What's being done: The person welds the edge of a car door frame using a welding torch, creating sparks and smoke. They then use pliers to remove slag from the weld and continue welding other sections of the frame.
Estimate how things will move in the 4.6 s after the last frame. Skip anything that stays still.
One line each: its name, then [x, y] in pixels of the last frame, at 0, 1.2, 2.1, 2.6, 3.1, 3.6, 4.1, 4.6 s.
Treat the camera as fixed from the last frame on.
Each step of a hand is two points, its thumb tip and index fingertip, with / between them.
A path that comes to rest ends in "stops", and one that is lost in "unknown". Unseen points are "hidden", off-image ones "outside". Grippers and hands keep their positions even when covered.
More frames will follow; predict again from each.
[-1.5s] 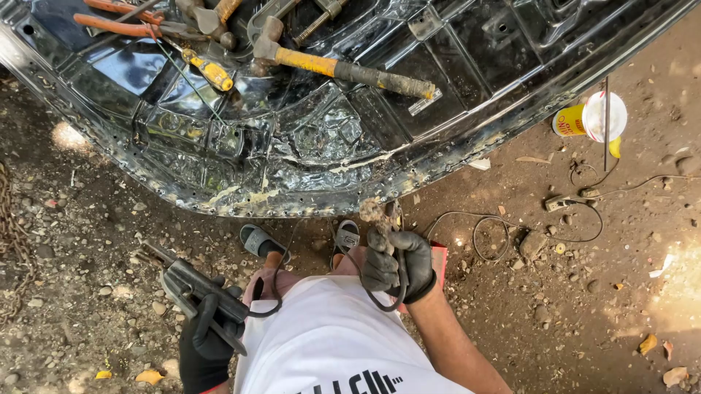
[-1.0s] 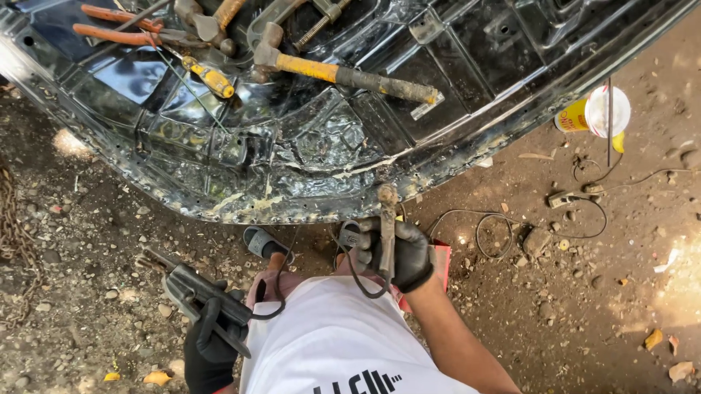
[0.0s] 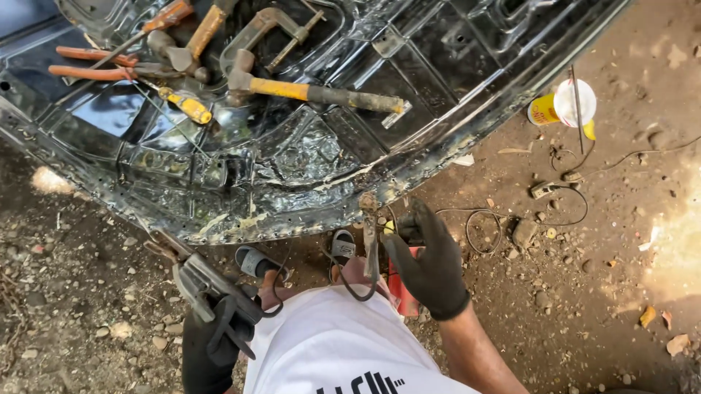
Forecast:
grey welding electrode holder with rod: [199, 279] [144, 219] [108, 201] [95, 199] [77, 190] [71, 187] [75, 189] [101, 183]
dark flat metal piece: [234, 337] [65, 321] [102, 251] [89, 235] [90, 233] stops
left hand: [221, 300]/[242, 294] [82, 306]/[99, 289] [99, 237]/[116, 227] [89, 216]/[100, 208] [86, 210]/[96, 203] [89, 213]/[99, 203] stops
right hand: [389, 242]/[408, 198] [152, 267]/[154, 246] [119, 216]/[115, 202] [102, 214]/[105, 202] [93, 206]/[88, 191] [89, 201]/[87, 184] [91, 203]/[90, 187] [108, 204]/[110, 210]

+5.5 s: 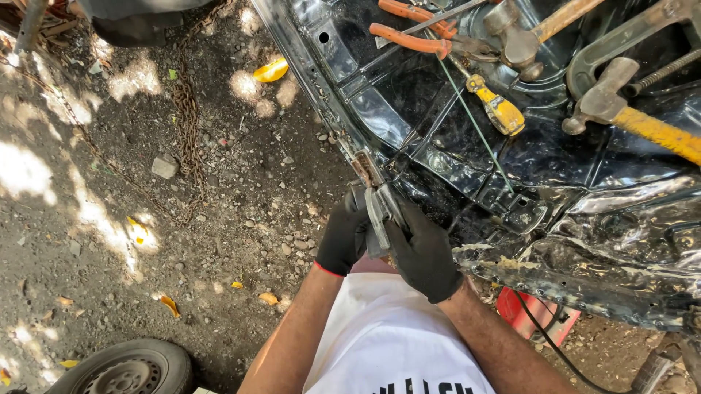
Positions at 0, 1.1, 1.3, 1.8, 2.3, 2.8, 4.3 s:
grey welding electrode holder with rod: [378, 199] [377, 198] [376, 198] [372, 202] [400, 187] [374, 201] [408, 187]
right hand: [391, 223]/[390, 196] [389, 221]/[391, 196] [388, 221]/[391, 195] [387, 218]/[388, 197] [411, 200]/[397, 201] [385, 226]/[388, 196] [416, 213]/[403, 201]

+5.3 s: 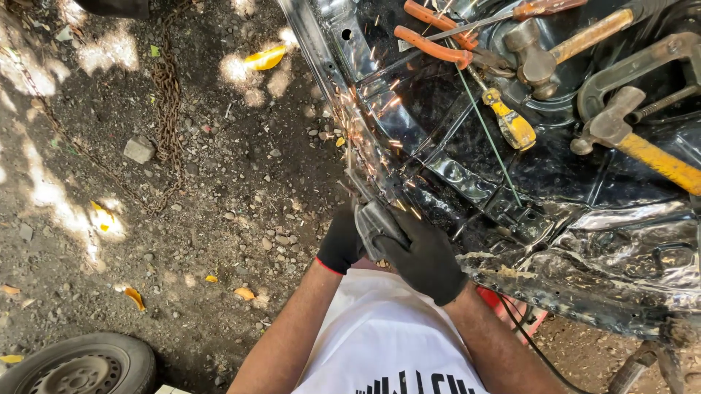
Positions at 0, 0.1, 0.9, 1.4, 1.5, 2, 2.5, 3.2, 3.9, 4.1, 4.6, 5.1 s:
grey welding electrode holder with rod: [373, 216] [375, 217] [390, 203] [370, 219] [371, 216] [374, 211] [416, 200] [410, 200] [365, 220] [361, 220] [446, 285] outside
dark flat metal piece: hidden hidden [373, 223] hidden hidden hidden [374, 223] [375, 225] [358, 224] [355, 224] [346, 224] [344, 229]
left hand: [375, 214]/[383, 201] [376, 211]/[383, 200] [383, 211]/[387, 200] [376, 210]/[385, 205] [376, 214]/[383, 206] [382, 214]/[387, 203] [382, 209]/[385, 199] [386, 208]/[386, 196] [367, 201]/[373, 202] [367, 206]/[370, 207] [347, 211]/[360, 203] [354, 210]/[359, 215]
right hand: [379, 239]/[384, 206] [381, 239]/[386, 208] [397, 237]/[391, 218] [375, 243]/[380, 210] [378, 239]/[382, 210] [382, 238]/[379, 221] [436, 221]/[395, 211] [423, 223]/[391, 214] [368, 246]/[375, 213] [363, 248]/[371, 214] [440, 323]/[451, 287] outside

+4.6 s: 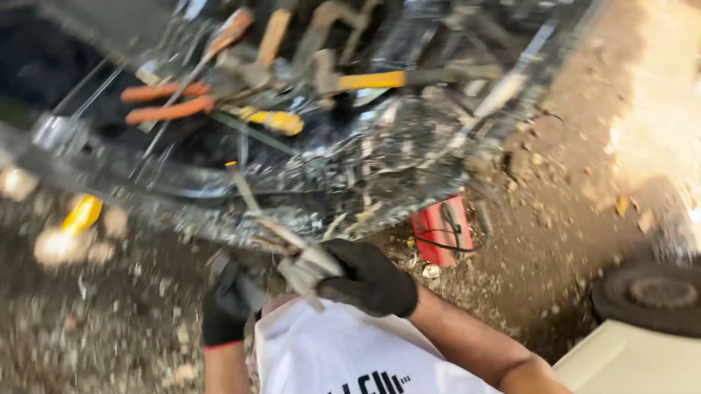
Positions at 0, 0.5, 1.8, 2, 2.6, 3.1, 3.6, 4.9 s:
grey welding electrode holder with rod: [303, 260] [466, 250] [461, 247] [457, 245] [463, 229] [489, 254] [485, 253] [468, 240]
dark flat metal piece: [243, 285] [255, 290] [216, 313] [212, 309] [220, 318] [221, 313] stops
left hand: [234, 274]/[241, 259] [250, 268]/[258, 269] [207, 290]/[214, 288] [202, 288]/[206, 283] [208, 297]/[222, 296] [212, 290]/[220, 285] [214, 289]/[222, 284] [216, 291]/[226, 290]
right hand: [321, 291]/[310, 259] [464, 277]/[481, 256] [450, 265]/[475, 246] [446, 264]/[465, 246] [449, 253]/[448, 250] [497, 254]/[475, 241] [493, 256]/[464, 249] [457, 266]/[457, 241]

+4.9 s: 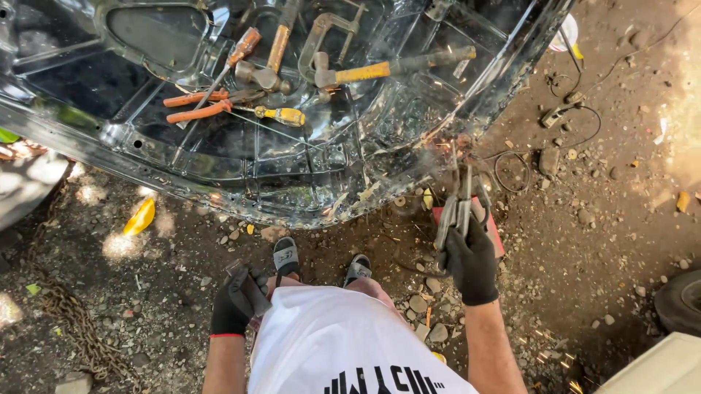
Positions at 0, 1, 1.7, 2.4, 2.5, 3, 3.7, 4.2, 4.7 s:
grey welding electrode holder with rod: [458, 208] [469, 203] [458, 209] [449, 218] [456, 216] [448, 210] [449, 208] [471, 207] [442, 210]
right hand: [448, 232]/[449, 210] [461, 220]/[457, 212] [449, 225]/[468, 208] [442, 234]/[456, 226] [445, 233]/[459, 222] [440, 229]/[451, 225] [440, 225]/[449, 221] [459, 215]/[447, 217] [438, 224]/[453, 213]

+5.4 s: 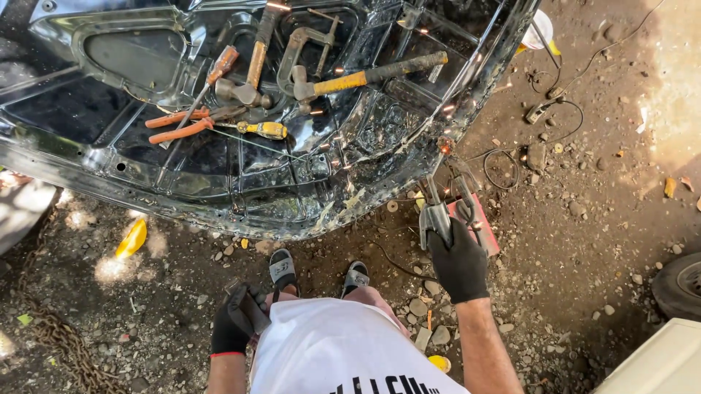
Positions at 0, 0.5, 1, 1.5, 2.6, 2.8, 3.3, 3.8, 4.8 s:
grey welding electrode holder with rod: [434, 217] [441, 214] [436, 217] [437, 219] [438, 219] [438, 217] [357, 240] [263, 244] [251, 240]
dark flat metal piece: [250, 308] [248, 310] [250, 310] [250, 312] [248, 314] [249, 312] [240, 304] [237, 278] [238, 279]
left hand: [242, 288]/[254, 289] [240, 289]/[248, 286] [241, 288]/[250, 288] [241, 289]/[252, 290] [240, 286]/[253, 284] [244, 296]/[252, 292] [229, 291]/[242, 281] [233, 263]/[236, 250] [231, 261]/[240, 254]
right hand: [432, 233]/[446, 221] [436, 229]/[451, 222] [432, 233]/[445, 222] [431, 232]/[442, 223] [441, 230]/[448, 224] [433, 232]/[446, 228] [368, 260]/[358, 236] [271, 257]/[267, 250] [261, 250]/[255, 247]

